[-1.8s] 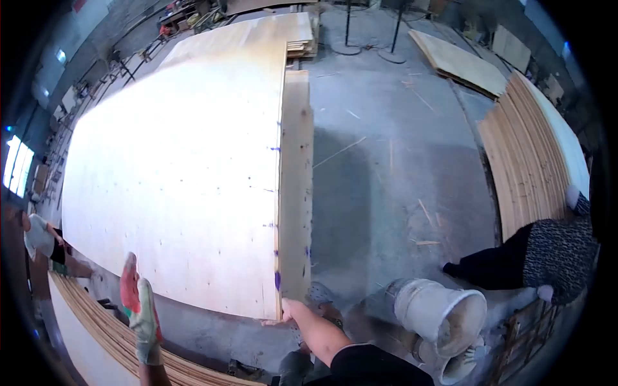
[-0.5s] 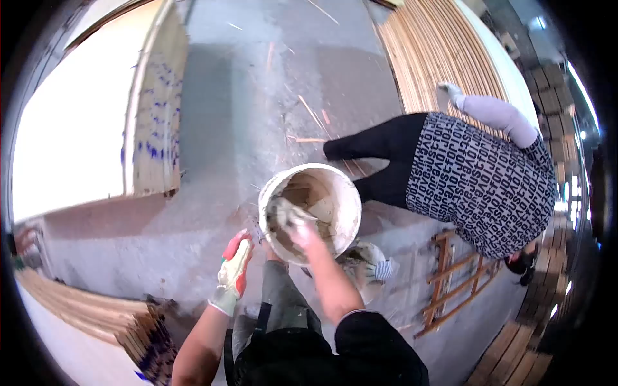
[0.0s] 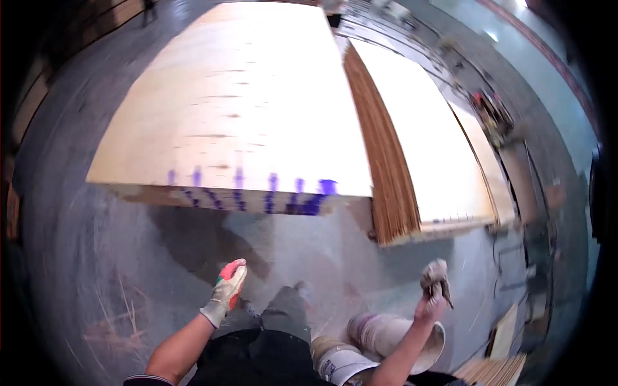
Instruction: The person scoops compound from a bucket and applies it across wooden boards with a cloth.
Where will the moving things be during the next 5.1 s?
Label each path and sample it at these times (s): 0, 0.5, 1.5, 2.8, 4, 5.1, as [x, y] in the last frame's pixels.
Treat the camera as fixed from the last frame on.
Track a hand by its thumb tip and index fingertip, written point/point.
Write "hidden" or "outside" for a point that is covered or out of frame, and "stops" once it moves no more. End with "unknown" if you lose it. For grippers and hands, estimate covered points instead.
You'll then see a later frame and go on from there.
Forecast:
compound-covered scraper (cloth-like wad): [436, 278] [142, 132] [106, 92] [230, 49] [209, 0] [193, 16]
left hand: [242, 270]/[243, 262] [84, 234]/[87, 232] [80, 113]/[84, 115] unknown
right hand: [435, 284]/[438, 275] [142, 133]/[144, 129] [106, 91]/[109, 90] [228, 48]/[231, 50] outside/[211, 1] [194, 15]/[196, 16]

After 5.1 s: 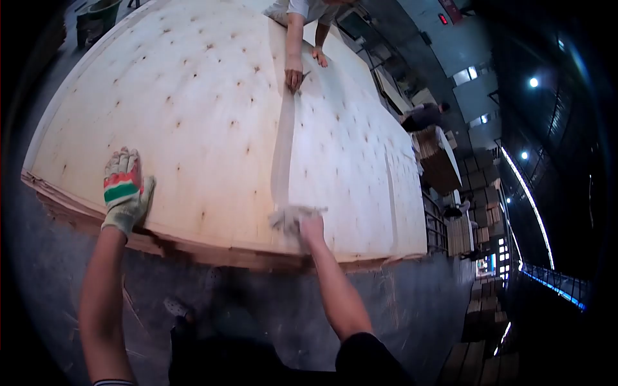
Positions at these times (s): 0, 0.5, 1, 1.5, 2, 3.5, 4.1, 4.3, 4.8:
compound-covered scraper (cloth-like wad): [292, 217] [221, 227] [93, 157] [26, 142] [55, 91] outside outside outside outside
left hand: [145, 177]/[132, 149] [129, 167]/[125, 140] [23, 171]/[25, 157] unknown
right hand: [291, 213]/[290, 208] [229, 231]/[228, 222] [91, 153]/[94, 150] [25, 146]/[28, 143] [49, 95]/[52, 100] outside outside outside outside

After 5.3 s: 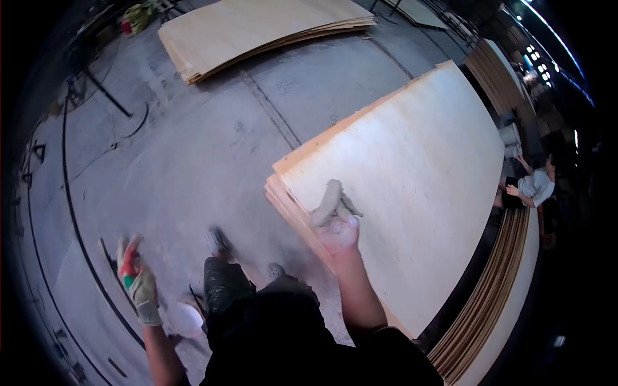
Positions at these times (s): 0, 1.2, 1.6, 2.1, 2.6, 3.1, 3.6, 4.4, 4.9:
compound-covered scraper (cloth-like wad): [334, 203] [346, 125] [351, 120] [389, 115] [436, 173] [392, 111] [381, 98] [365, 95] [403, 94]
left hand: [142, 256]/[139, 244] [330, 48]/[334, 47] [394, 95]/[398, 96] [428, 127]/[425, 123] [433, 127]/[435, 121] [430, 127]/[431, 121] [414, 80]/[417, 77] [413, 79]/[418, 77] [376, 56]/[374, 59]
right hand: [344, 199]/[340, 189] [349, 125]/[351, 129] [349, 118]/[352, 123] [388, 113]/[389, 116] [437, 174]/[437, 177] [390, 110]/[394, 114] [377, 94]/[381, 99] [363, 93]/[366, 96] [403, 92]/[404, 97]

